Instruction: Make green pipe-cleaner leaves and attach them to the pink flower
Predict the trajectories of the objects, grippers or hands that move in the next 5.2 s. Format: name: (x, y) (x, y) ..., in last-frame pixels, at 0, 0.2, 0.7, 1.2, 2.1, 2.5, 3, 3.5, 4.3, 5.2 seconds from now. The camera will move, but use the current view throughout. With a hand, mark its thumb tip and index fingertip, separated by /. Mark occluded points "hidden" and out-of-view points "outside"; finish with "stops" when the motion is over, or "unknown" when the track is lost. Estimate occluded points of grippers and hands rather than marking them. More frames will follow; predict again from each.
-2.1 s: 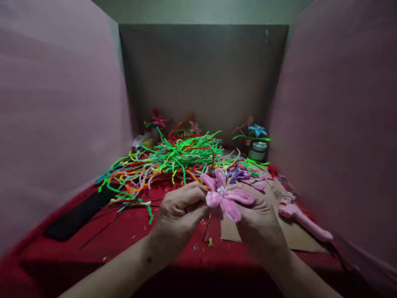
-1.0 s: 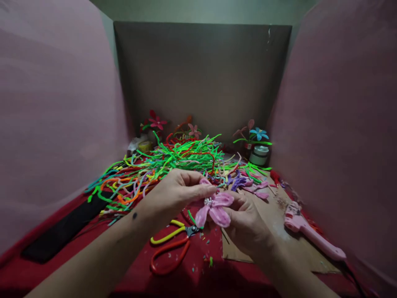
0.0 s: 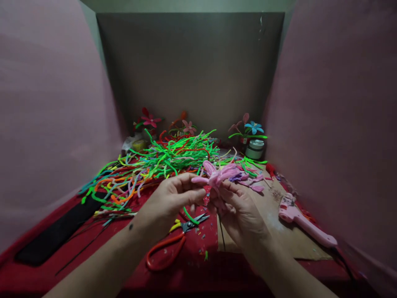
pink pipe-cleaner flower: (215, 180) (211, 181) (215, 187) (215, 184) (213, 183) (215, 184) (219, 187) (226, 190) (230, 201) (220, 196)
left hand: (208, 189)/(209, 183) (218, 195)/(216, 195) (218, 199)/(217, 200) (211, 195)/(212, 191) (207, 202)/(213, 202) (209, 191)/(214, 191) (217, 199)/(225, 198) (198, 181)/(204, 169) (215, 195)/(223, 186) (227, 211)/(221, 208)
right hand: (219, 187)/(219, 186) (217, 191)/(217, 190) (218, 201)/(214, 198) (218, 196)/(216, 195) (216, 192)/(212, 197) (216, 198)/(209, 198) (218, 200)/(213, 198) (229, 202)/(231, 212) (234, 209)/(237, 226) (225, 207)/(223, 214)

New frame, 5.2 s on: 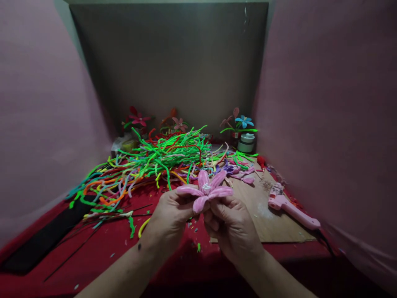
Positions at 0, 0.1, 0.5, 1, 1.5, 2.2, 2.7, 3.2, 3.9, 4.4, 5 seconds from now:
pink pipe-cleaner flower: (206, 190) (205, 191) (206, 192) (203, 186) (199, 184) (180, 171) (187, 181) (180, 175) (178, 173) (178, 173) (186, 180)
small yellow thread spool: hidden hidden hidden hidden hidden (228, 207) (226, 198) (198, 187) (199, 190) (203, 191) (198, 190)
left hand: (211, 204)/(207, 202) (209, 202)/(204, 200) (212, 205)/(213, 206) (211, 202)/(208, 211) (207, 194)/(206, 204) (182, 177)/(184, 176) (190, 188)/(192, 185) (183, 178)/(187, 176) (183, 177)/(186, 175) (183, 177)/(187, 176) (192, 186)/(196, 186)
right hand: (211, 200)/(209, 207) (210, 202)/(207, 206) (212, 201)/(211, 206) (209, 204)/(211, 204) (207, 200)/(208, 199) (230, 214)/(219, 197) (222, 197)/(222, 173) (192, 182)/(193, 169) (193, 184)/(193, 172) (194, 185)/(192, 185) (193, 182)/(191, 186)

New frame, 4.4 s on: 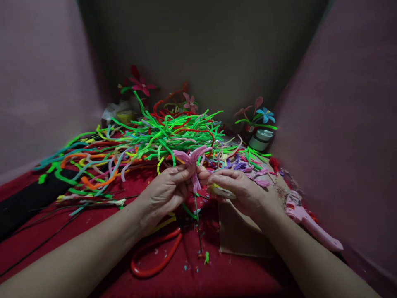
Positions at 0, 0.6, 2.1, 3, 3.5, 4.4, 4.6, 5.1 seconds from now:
pink pipe-cleaner flower: (192, 163) (203, 174) (205, 176) (208, 172) (212, 169) stops
small yellow thread spool: (223, 191) (220, 191) hidden (215, 199) (217, 199) (221, 198) stops
left hand: (197, 169)/(203, 169) (208, 182)/(214, 183) (212, 185)/(212, 189) (210, 184)/(209, 188) (209, 191)/(206, 168) (212, 183)/(212, 181) (212, 184)/(213, 183) (206, 193)/(208, 183)
right hand: (212, 182)/(207, 181) (213, 179)/(211, 183) (209, 183)/(208, 186) (210, 180)/(203, 187) (212, 178)/(209, 172) (216, 177)/(213, 182) (218, 179)/(216, 179) (213, 180)/(214, 176)

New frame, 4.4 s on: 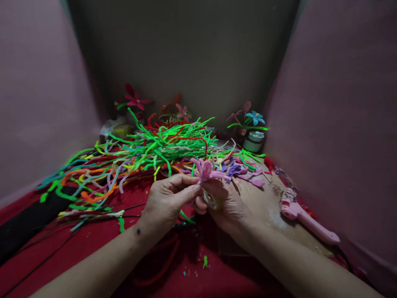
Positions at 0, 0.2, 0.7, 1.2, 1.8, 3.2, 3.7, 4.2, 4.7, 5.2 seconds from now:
small yellow thread spool: (212, 200) (213, 202) (212, 203) (216, 204) (213, 201) (218, 203) (220, 202) (219, 199) stops
left hand: (202, 187)/(204, 185) (202, 188)/(204, 187) (200, 197)/(201, 187) (198, 187)/(199, 191) (202, 185)/(199, 201) (205, 191)/(201, 207) (207, 193)/(205, 203) (203, 187)/(203, 198) (206, 191)/(208, 201) (204, 186)/(198, 203)
right hand: (206, 181)/(204, 186) (208, 183)/(207, 183) (204, 184)/(204, 180) (204, 187)/(203, 183) (205, 192)/(199, 184) (208, 185)/(208, 185) (208, 181)/(203, 179) (209, 185)/(206, 186) stops

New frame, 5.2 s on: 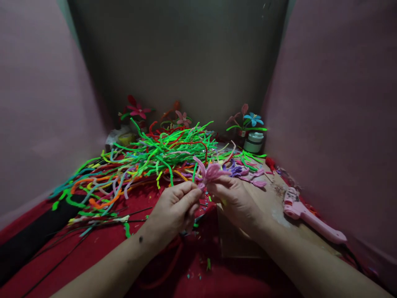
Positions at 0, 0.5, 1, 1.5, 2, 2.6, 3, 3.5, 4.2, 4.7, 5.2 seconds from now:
pink pipe-cleaner flower: (208, 175) (211, 176) (210, 176) (211, 176) (214, 181) (216, 180) (217, 180) (217, 180) (217, 173) (217, 173) (222, 167)
small yellow thread spool: (217, 199) (216, 199) (216, 200) (218, 202) (218, 209) (215, 201) hidden hidden hidden hidden hidden
left hand: (204, 188)/(198, 205) (207, 191)/(209, 205) (207, 190)/(202, 205) (206, 189)/(209, 199) (206, 197)/(207, 206) (210, 196)/(209, 214) (207, 204)/(207, 212) (192, 179)/(193, 162) (203, 180)/(209, 180) (200, 190)/(219, 189) (210, 194)/(228, 195)
right hand: (207, 188)/(205, 185) (211, 186)/(209, 190) (208, 187)/(206, 185) (209, 188)/(208, 185) (208, 194)/(210, 193) (209, 190)/(211, 190) (209, 192)/(200, 198) (215, 190)/(211, 204) (217, 189)/(214, 198) (214, 193)/(206, 198) (221, 179)/(217, 200)

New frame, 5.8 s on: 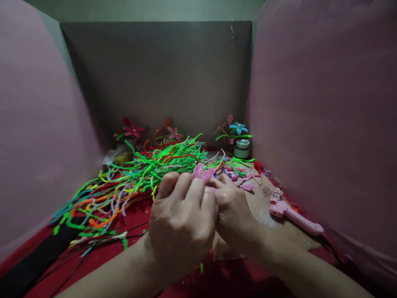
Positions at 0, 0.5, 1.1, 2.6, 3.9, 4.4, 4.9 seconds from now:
pink pipe-cleaner flower: (205, 176) (210, 171) (207, 172) (203, 175) (210, 178) (199, 191) (202, 190)
left hand: (209, 195)/(204, 212) (184, 187)/(180, 179) (196, 190)/(200, 191) (202, 187)/(202, 195) (207, 194)/(210, 206) (192, 181)/(192, 180) (190, 179)/(193, 186)
right hand: (201, 198)/(201, 207) (208, 179)/(200, 184) (196, 189)/(192, 183) (202, 184)/(199, 184) (207, 187)/(200, 196) (203, 199)/(192, 197) (205, 197)/(198, 195)

